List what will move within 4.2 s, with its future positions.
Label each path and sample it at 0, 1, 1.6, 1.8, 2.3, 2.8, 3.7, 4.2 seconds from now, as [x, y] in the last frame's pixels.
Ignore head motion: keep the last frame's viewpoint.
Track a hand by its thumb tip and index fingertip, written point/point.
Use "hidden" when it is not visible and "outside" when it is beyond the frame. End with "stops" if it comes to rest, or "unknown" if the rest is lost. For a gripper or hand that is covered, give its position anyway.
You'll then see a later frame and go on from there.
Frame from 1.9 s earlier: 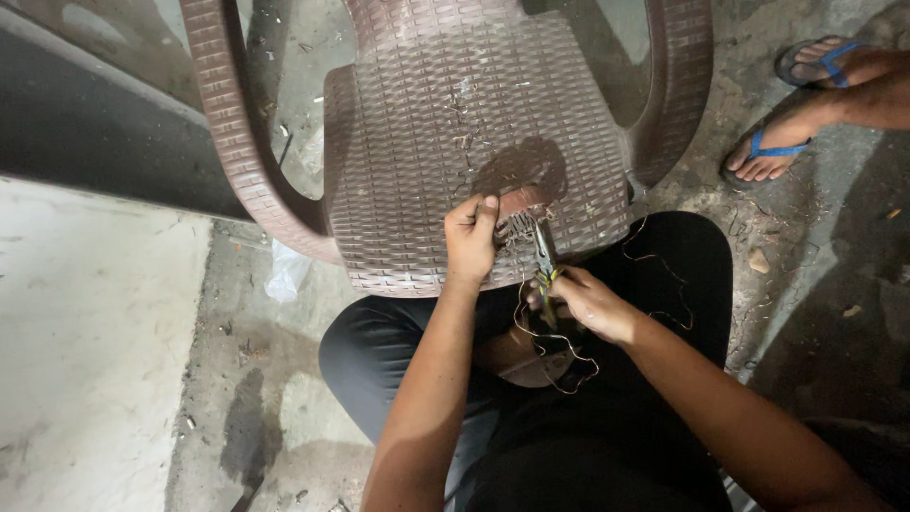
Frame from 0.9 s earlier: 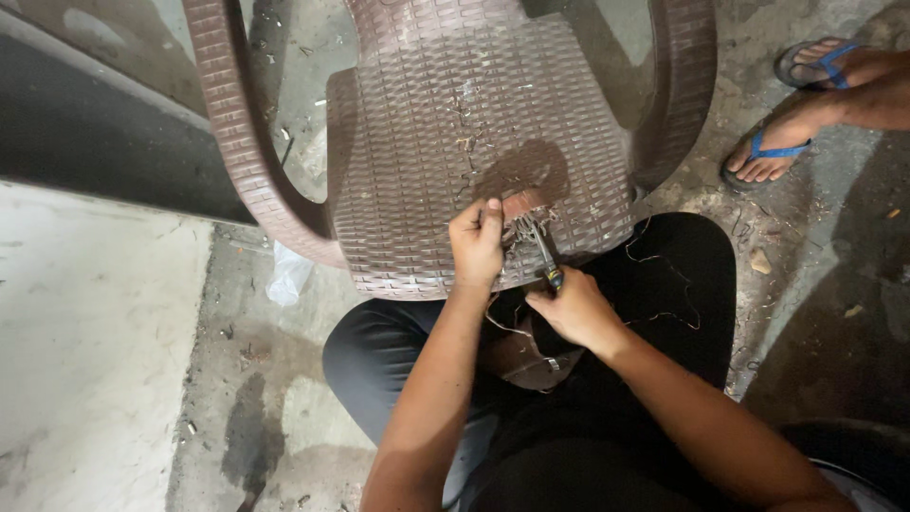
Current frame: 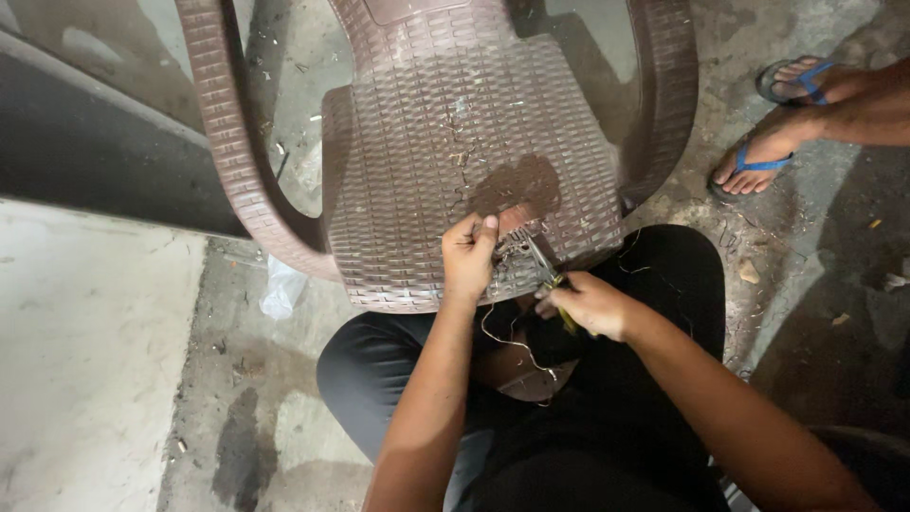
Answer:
yellow-handled needle-nose pliers: [555, 277] [552, 273] [543, 264] [542, 265] [562, 261] stops
left hand: [494, 219]/[484, 246] [489, 218]/[488, 236] [486, 212]/[493, 233] [488, 214]/[491, 238] [490, 212]/[493, 236] [502, 212]/[499, 236] [493, 209]/[503, 228] [486, 207]/[503, 223]
right hand: [551, 295]/[539, 296] [546, 291]/[551, 305] [534, 289]/[559, 287] [533, 290]/[561, 285] [552, 267]/[556, 282] [562, 259]/[561, 282] [551, 281]/[574, 265] [557, 277]/[578, 274]

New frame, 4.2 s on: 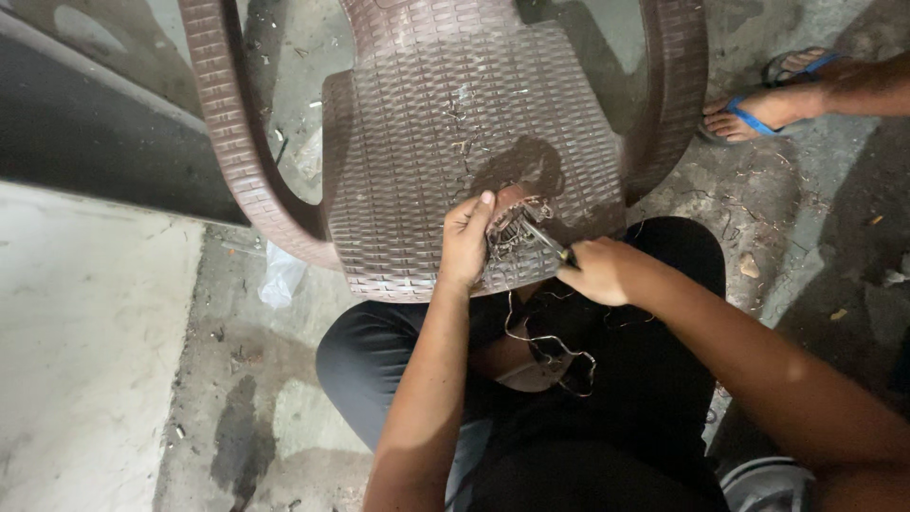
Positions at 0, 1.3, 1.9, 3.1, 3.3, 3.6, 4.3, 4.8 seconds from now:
reddish motor stator with copper windings: [512, 215] [516, 218] [513, 217] [504, 229] stops
yellow-handled needle-nose pliers: [562, 252] [564, 274] [568, 264] [552, 218] stops
left hand: [487, 198]/[503, 214] [495, 204]/[492, 232] [490, 204]/[496, 224] [350, 393]/[335, 387] [379, 459]/[375, 438] [344, 447]/[393, 422] [341, 439]/[373, 410] [353, 442]/[356, 421]
right hand: [557, 269]/[578, 266] [562, 295]/[565, 287] [574, 286]/[572, 275] [526, 231]/[530, 191] [523, 233]/[526, 193] stops

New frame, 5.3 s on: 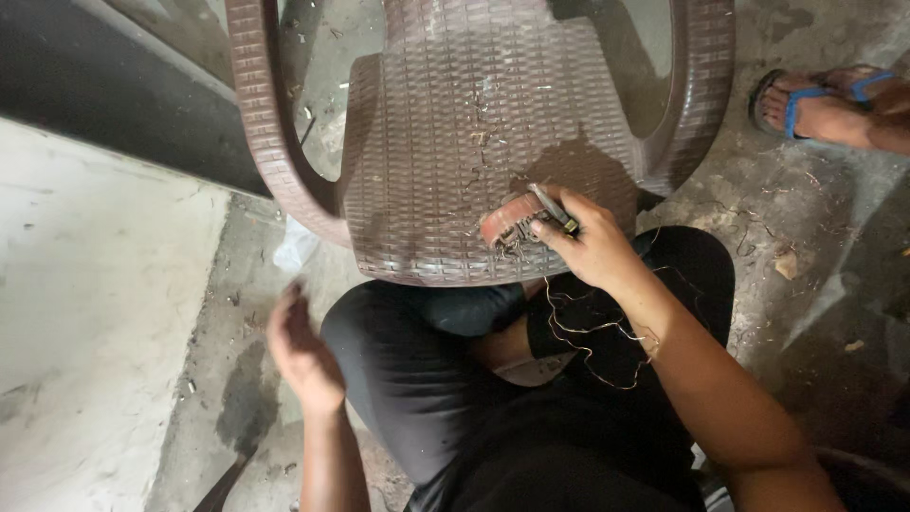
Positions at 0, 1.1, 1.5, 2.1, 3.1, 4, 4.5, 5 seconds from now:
reddish motor stator with copper windings: [513, 223] [531, 210] stops
yellow-handled needle-nose pliers: [560, 215] [598, 279] [577, 254] [573, 252] [574, 242] [577, 239] [567, 239] [569, 239]
left hand: [301, 359]/[290, 294] [512, 196]/[509, 208] [529, 194]/[518, 212] [530, 197]/[519, 217] [521, 187]/[520, 212] [520, 184]/[520, 210] [521, 185]/[522, 211] [517, 190]/[515, 215]
right hand: [532, 226]/[540, 185] [610, 298]/[590, 287] [582, 263]/[570, 258] [570, 242]/[554, 254] [558, 273]/[584, 255] [566, 272]/[596, 250] [557, 277]/[590, 248] [572, 245]/[561, 254]

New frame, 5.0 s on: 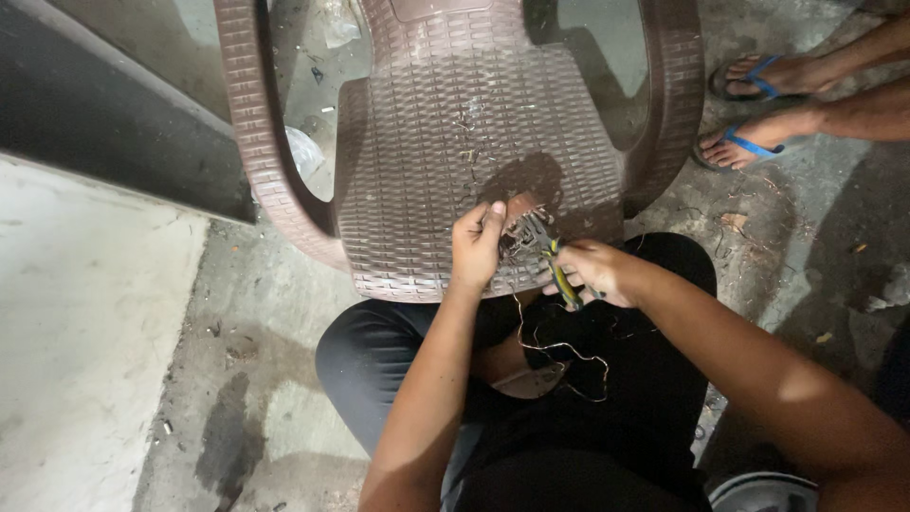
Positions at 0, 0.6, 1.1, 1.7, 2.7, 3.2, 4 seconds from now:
reddish motor stator with copper windings: [519, 220] [525, 219] [526, 219] [517, 217] [510, 220] [513, 219] [530, 206]
left hand: [500, 207]/[500, 231] [505, 204]/[510, 231] [504, 204]/[512, 230] [491, 198]/[499, 225] [480, 199]/[493, 224] [484, 200]/[493, 225] [517, 207]/[513, 227]
right hand: [556, 258]/[545, 267] [544, 273]/[554, 262] [552, 272]/[571, 256] [549, 265]/[571, 258] [540, 256]/[534, 270] [553, 257]/[536, 268] [566, 237]/[558, 257]

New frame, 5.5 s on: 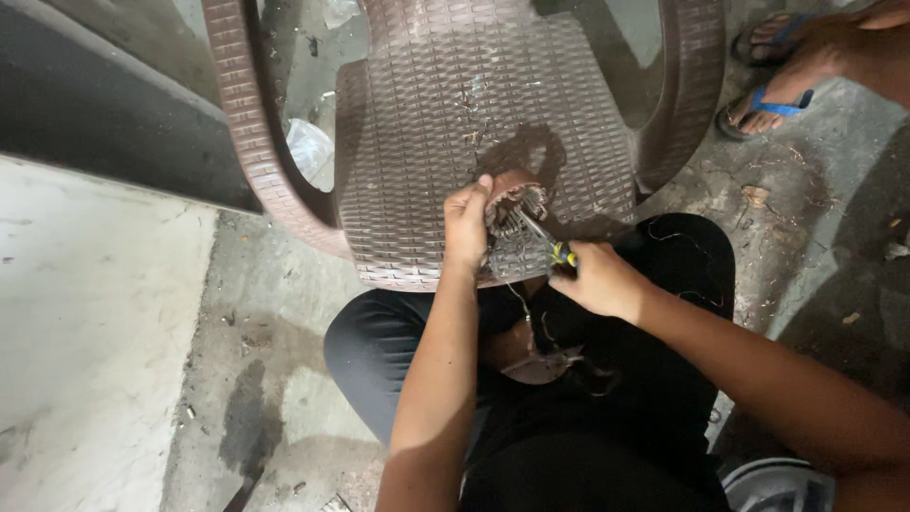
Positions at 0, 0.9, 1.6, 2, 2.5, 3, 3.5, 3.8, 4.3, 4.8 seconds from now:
left hand: [485, 179]/[497, 203] [465, 185]/[480, 210] [464, 189]/[482, 207] [468, 192]/[488, 202] [456, 191]/[474, 208] [464, 189]/[479, 211] [467, 185]/[486, 204] [463, 188]/[482, 206] [475, 192]/[490, 213] [495, 195]/[503, 209]
right hand: [550, 280]/[561, 267] [542, 283]/[547, 264] [547, 269]/[531, 275] [539, 263]/[533, 275] [550, 289]/[562, 245] [549, 261]/[530, 278] [543, 281]/[548, 272] [557, 281]/[567, 243] [553, 267]/[545, 278] [543, 259]/[531, 276]

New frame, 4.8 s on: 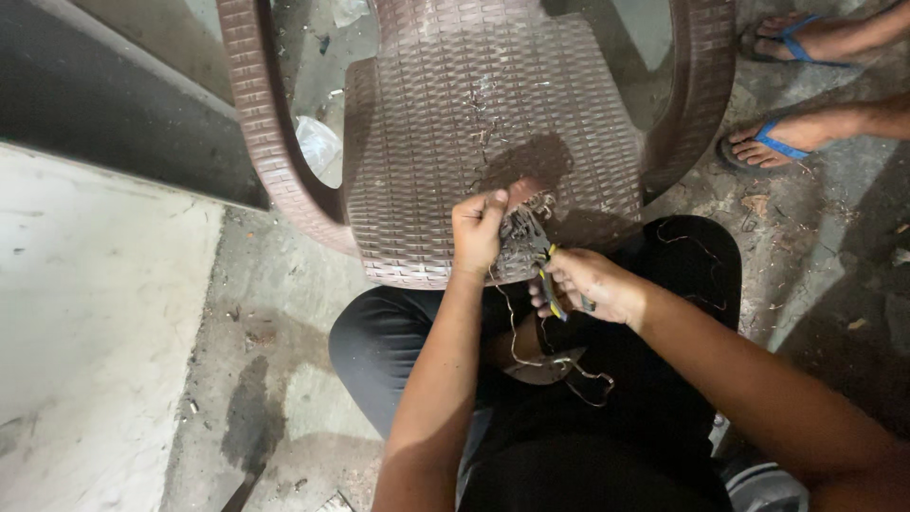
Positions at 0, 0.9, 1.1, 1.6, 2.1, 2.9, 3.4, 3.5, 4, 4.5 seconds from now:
reddish motor stator with copper windings: [523, 208] [513, 201] [512, 202] [515, 207] [521, 204] [520, 203] [510, 209] [506, 209] [487, 204] [487, 200]
yellow-handled needle-nose pliers: [547, 257] [559, 250] [570, 249] [585, 255] [571, 257] [584, 248] [550, 250] [542, 249] [528, 259] [533, 260]
left hand: [500, 195]/[507, 209] [477, 181]/[497, 196] [472, 181]/[492, 202] [469, 186]/[491, 210] [485, 188]/[501, 210] [478, 182]/[497, 203] [476, 189]/[485, 217] [472, 192]/[483, 217] [451, 176]/[462, 210] [450, 173]/[475, 182]
right hand: [547, 259]/[534, 276] [547, 277]/[553, 278] [563, 280]/[575, 257] [581, 283]/[590, 243] [576, 268]/[564, 270] [578, 278]/[586, 233] [551, 284]/[566, 253] [546, 285]/[560, 254] [523, 284]/[526, 279] [534, 274]/[525, 285]

